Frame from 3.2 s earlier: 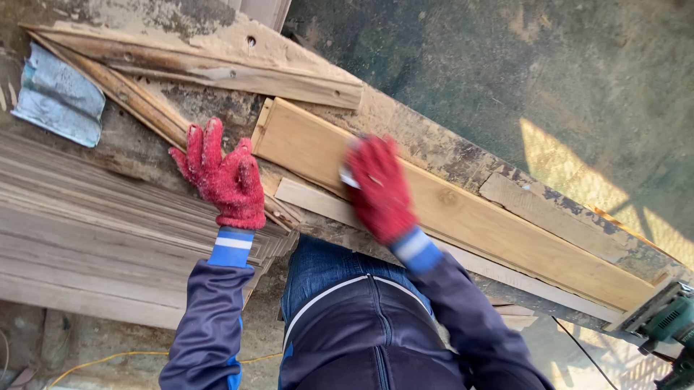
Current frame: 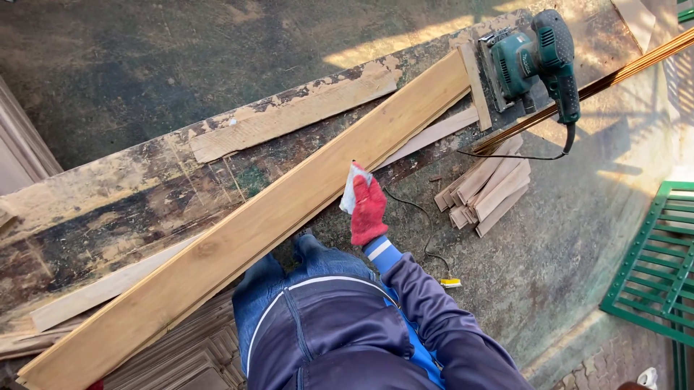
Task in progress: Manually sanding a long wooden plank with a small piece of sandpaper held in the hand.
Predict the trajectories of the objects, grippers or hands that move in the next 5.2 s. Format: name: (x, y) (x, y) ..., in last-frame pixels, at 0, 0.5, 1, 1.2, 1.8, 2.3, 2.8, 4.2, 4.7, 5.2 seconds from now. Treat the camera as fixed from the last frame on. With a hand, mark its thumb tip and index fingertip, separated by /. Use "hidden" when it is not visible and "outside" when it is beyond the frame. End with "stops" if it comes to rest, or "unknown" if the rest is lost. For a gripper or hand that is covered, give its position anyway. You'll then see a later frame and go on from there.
long light wooden plank: hidden hidden (287, 207) (296, 198) (296, 191) (277, 198) (258, 215) (243, 232) (229, 233) (227, 238)
small folded piece of sandpaper: (354, 187) (358, 180) (371, 170) (379, 164) (349, 149) (197, 235) (91, 304) (259, 216) (15, 360) (111, 292)
right hand: (358, 173)/(358, 164) (376, 157)/(364, 160) (382, 150)/(378, 158) (386, 162)/(384, 158) (343, 167)/(341, 150) (205, 257)/(186, 236) (118, 315)/(83, 304) (268, 247)/(260, 225) (48, 371)/(6, 371) (122, 310)/(98, 300)

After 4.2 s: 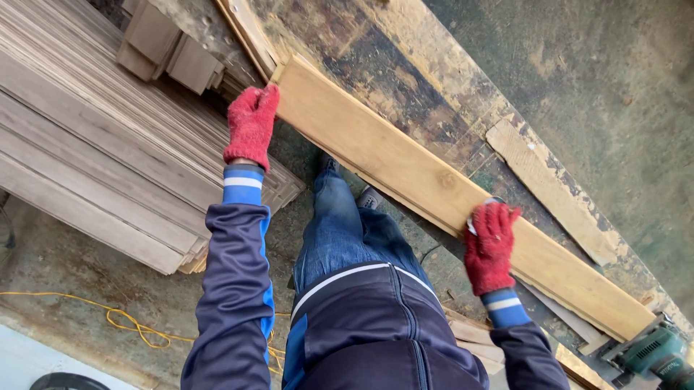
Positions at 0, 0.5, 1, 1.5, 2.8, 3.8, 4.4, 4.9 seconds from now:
long light wooden plank: (461, 202) (462, 196) (460, 198) (461, 192) (461, 195) (465, 202) (472, 206) (495, 212)
small folded piece of sandpaper: (485, 211) (284, 62) (370, 114) (426, 193) (267, 91) (368, 151) (423, 182) (406, 160)
left hand: (273, 88)/(272, 108) (273, 90)/(273, 109) (276, 88)/(272, 111) (274, 89)/(269, 106) (271, 85)/(270, 99) (271, 81)/(268, 97) (267, 82)/(262, 91) (269, 78)/(260, 83)
right hand: (457, 231)/(470, 212) (275, 92)/(277, 62) (351, 129)/(361, 106) (408, 209)/(411, 190) (266, 120)/(261, 97) (358, 163)/(354, 147) (405, 197)/(406, 174) (392, 175)/(408, 152)

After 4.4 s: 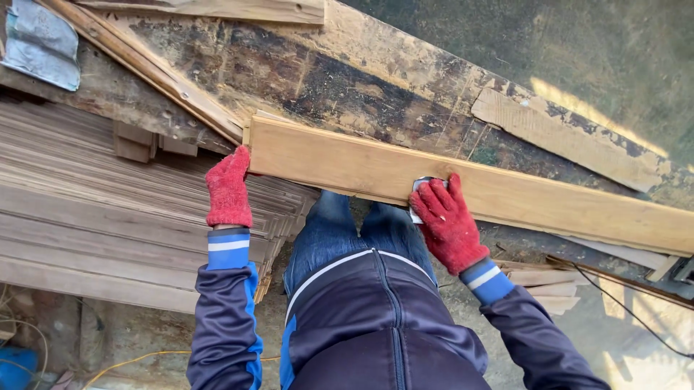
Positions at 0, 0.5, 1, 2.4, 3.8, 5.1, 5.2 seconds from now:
small folded piece of sandpaper: (423, 193) (400, 174) (309, 157) (240, 149) (414, 185) (398, 183) (426, 188)
left hand: (246, 146)/(245, 152) (246, 143)/(241, 147) (246, 144)/(244, 144) (239, 149)/(254, 155) (240, 101)/(200, 90) (325, 110)/(279, 82) (325, 110)/(278, 82)
right hand: (410, 212)/(403, 192) (392, 192)/(399, 166) (314, 187)/(309, 157) (245, 174)/(235, 152) (412, 201)/(405, 179) (415, 206)/(396, 183) (433, 210)/(413, 188)

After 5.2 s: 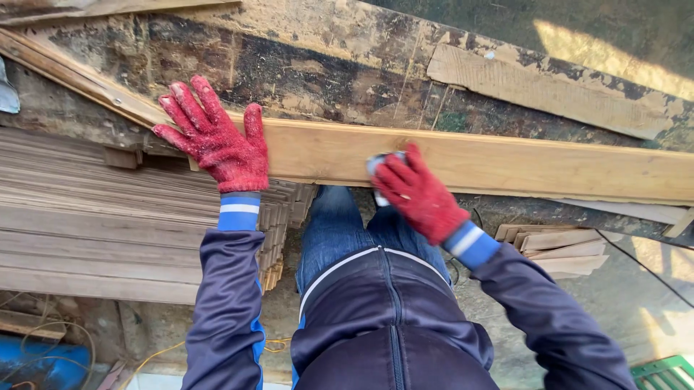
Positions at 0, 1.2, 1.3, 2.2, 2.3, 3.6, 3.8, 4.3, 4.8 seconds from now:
small folded piece of sandpaper: (380, 170) (324, 167) (301, 166) (444, 173) (511, 176) (574, 197) (437, 177) (495, 181) (500, 176)
left hand: (258, 99)/(197, 77) (261, 99)/(196, 77) (261, 100)/(198, 77) (255, 100)/(197, 77) (258, 100)/(201, 77) (308, 111)/(271, 79) (336, 114)/(303, 75) (337, 112)/(308, 71) (339, 112)/(309, 70)
right hand: (391, 192)/(364, 172) (340, 185)/(315, 168) (321, 188)/(297, 167) (449, 187)/(436, 170) (492, 197)/(487, 173) (551, 202)/(556, 192) (431, 200)/(441, 176) (480, 191)/(493, 176) (478, 182)/(495, 169)

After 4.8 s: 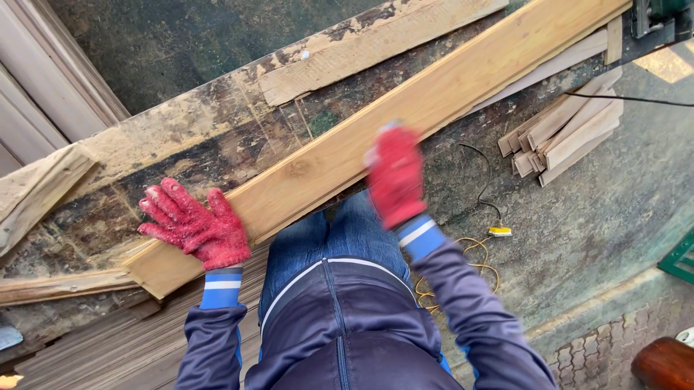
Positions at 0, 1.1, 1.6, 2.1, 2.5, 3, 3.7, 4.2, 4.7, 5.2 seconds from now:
small folded piece of sandpaper: (380, 141) (456, 71) (310, 128) (295, 140) (276, 193) (335, 174) (258, 223) (434, 109) (565, 22) (438, 86)
left hand: (219, 187)/(166, 179) (204, 197)/(156, 190) (202, 199)/(150, 193) (201, 201)/(152, 196) (202, 199)/(151, 194) (207, 198)/(157, 192) (205, 196)/(155, 191) (276, 157)/(226, 156) (298, 139)/(256, 133) (298, 137)/(253, 134)
right hand: (366, 159)/(371, 139) (427, 89)/(439, 72) (307, 151)/(303, 130) (296, 154)/(291, 141) (286, 205)/(279, 187) (335, 190)/(329, 173) (277, 233)/(259, 224) (429, 132)/(421, 112) (543, 52)/(543, 32) (442, 104)/(436, 80)

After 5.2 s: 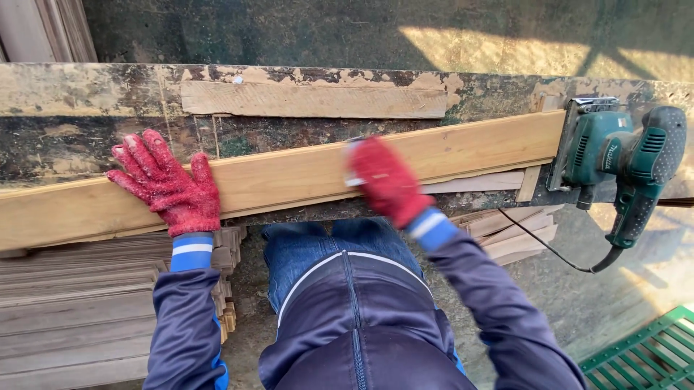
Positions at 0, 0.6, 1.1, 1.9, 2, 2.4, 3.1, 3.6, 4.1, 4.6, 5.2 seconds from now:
small folded piece of sandpaper: (355, 160) (363, 160) (349, 180) (396, 170) (301, 186) (384, 176) (339, 181) (342, 182) (254, 191) (398, 174) (361, 176)
left hand: (204, 151)/(149, 131) (203, 151)/(149, 131) (201, 148)/(148, 132) (203, 149)/(150, 132) (202, 149)/(150, 134) (209, 146)/(155, 130) (210, 149)/(153, 129) (206, 152)/(150, 130) (205, 149)/(153, 128) (207, 148)/(159, 127) (21, 187)/outside
right hand: (356, 177)/(351, 155) (361, 175)/(359, 154) (357, 199)/(348, 179) (388, 191)/(383, 170) (310, 206)/(294, 194) (392, 193)/(369, 181) (352, 196)/(323, 188) (356, 194)/(326, 187) (278, 207)/(252, 194) (387, 193)/(384, 174) (338, 193)/(345, 178)

